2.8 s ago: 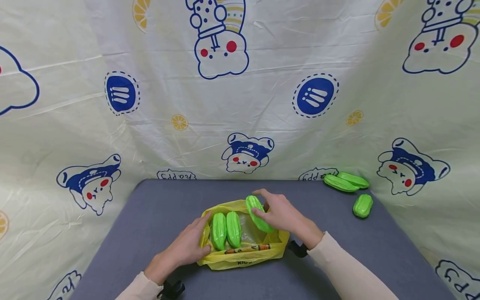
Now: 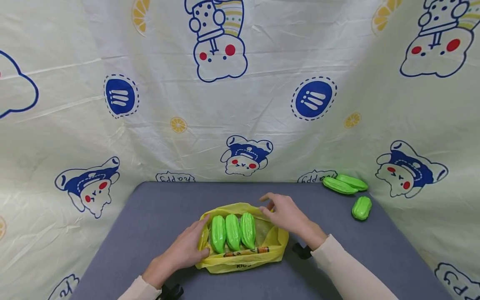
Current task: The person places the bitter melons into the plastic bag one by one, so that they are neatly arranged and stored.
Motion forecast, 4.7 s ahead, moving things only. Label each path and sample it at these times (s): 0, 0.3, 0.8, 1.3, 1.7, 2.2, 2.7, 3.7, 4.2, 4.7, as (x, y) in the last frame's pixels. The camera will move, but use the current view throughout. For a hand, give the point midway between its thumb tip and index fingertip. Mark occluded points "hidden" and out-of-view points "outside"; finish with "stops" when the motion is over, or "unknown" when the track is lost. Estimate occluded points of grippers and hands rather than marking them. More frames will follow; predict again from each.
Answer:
green bitter melon: (339, 186) (339, 186) (339, 186) (339, 186) (339, 186) (339, 186) (335, 186) (324, 196) (319, 201) (317, 203)
right hand: (268, 204) (279, 197) (300, 187) (319, 185) (332, 183) (338, 185) (338, 186) (327, 195) (322, 199) (320, 200)

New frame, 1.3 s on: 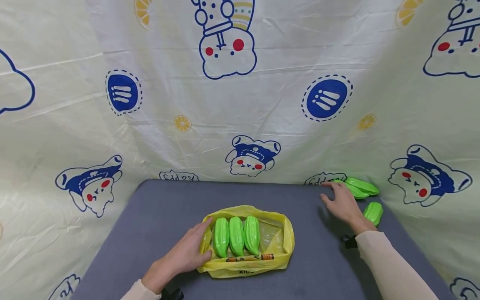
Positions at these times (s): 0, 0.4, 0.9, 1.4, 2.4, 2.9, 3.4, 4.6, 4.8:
green bitter melon: (350, 189) (350, 189) (350, 189) (345, 191) (333, 200) (328, 206) (326, 208) (318, 209) (317, 210)
right hand: (328, 189) (341, 187) (348, 188) (348, 189) (336, 199) (331, 203) (329, 204) (320, 204) (319, 204)

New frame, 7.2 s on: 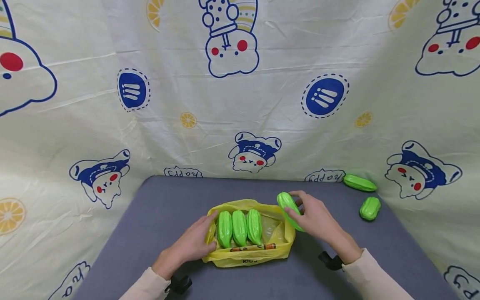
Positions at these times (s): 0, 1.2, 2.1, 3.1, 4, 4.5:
green bitter melon: (290, 210) (279, 216) (276, 221) (269, 227) stops
right hand: (293, 201) (282, 202) (279, 206) (279, 209) (287, 202) (297, 200)

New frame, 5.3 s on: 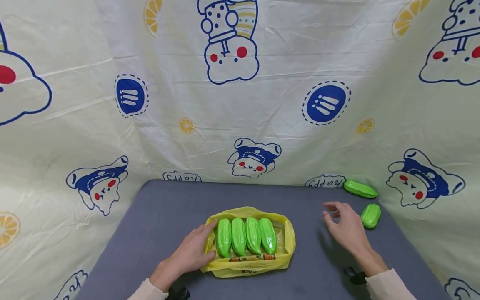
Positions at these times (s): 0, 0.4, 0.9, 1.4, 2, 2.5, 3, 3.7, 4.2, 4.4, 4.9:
green bitter melon: (371, 215) (371, 215) (371, 215) (369, 214) (370, 216) (370, 217) (365, 215) (358, 211) (352, 208) (349, 205) (342, 205)
right hand: (330, 208) (345, 208) (365, 206) (370, 205) (371, 209) (371, 211) (367, 209) (357, 207) (351, 205) (348, 202) (344, 201)

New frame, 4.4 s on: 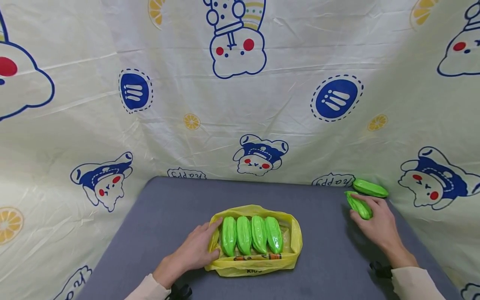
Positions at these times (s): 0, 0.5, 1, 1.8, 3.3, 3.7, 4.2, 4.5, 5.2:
green bitter melon: (359, 206) (352, 205) (345, 204) (337, 201) (320, 201) (314, 201) (305, 202) (298, 204) (285, 208)
right hand: (358, 202) (354, 201) (348, 202) (342, 200) (330, 198) (324, 198) (315, 196) (310, 195) (295, 196)

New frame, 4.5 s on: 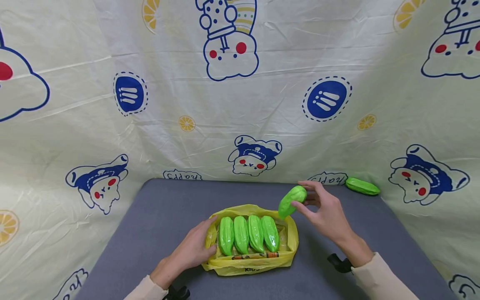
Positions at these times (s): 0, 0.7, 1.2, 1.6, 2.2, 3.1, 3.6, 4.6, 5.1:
green bitter melon: (292, 202) (279, 206) (271, 210) (262, 215) (257, 221) (255, 229) stops
right hand: (303, 193) (289, 194) (280, 197) (271, 200) (263, 205) (258, 213) (258, 214) (264, 206) (273, 201)

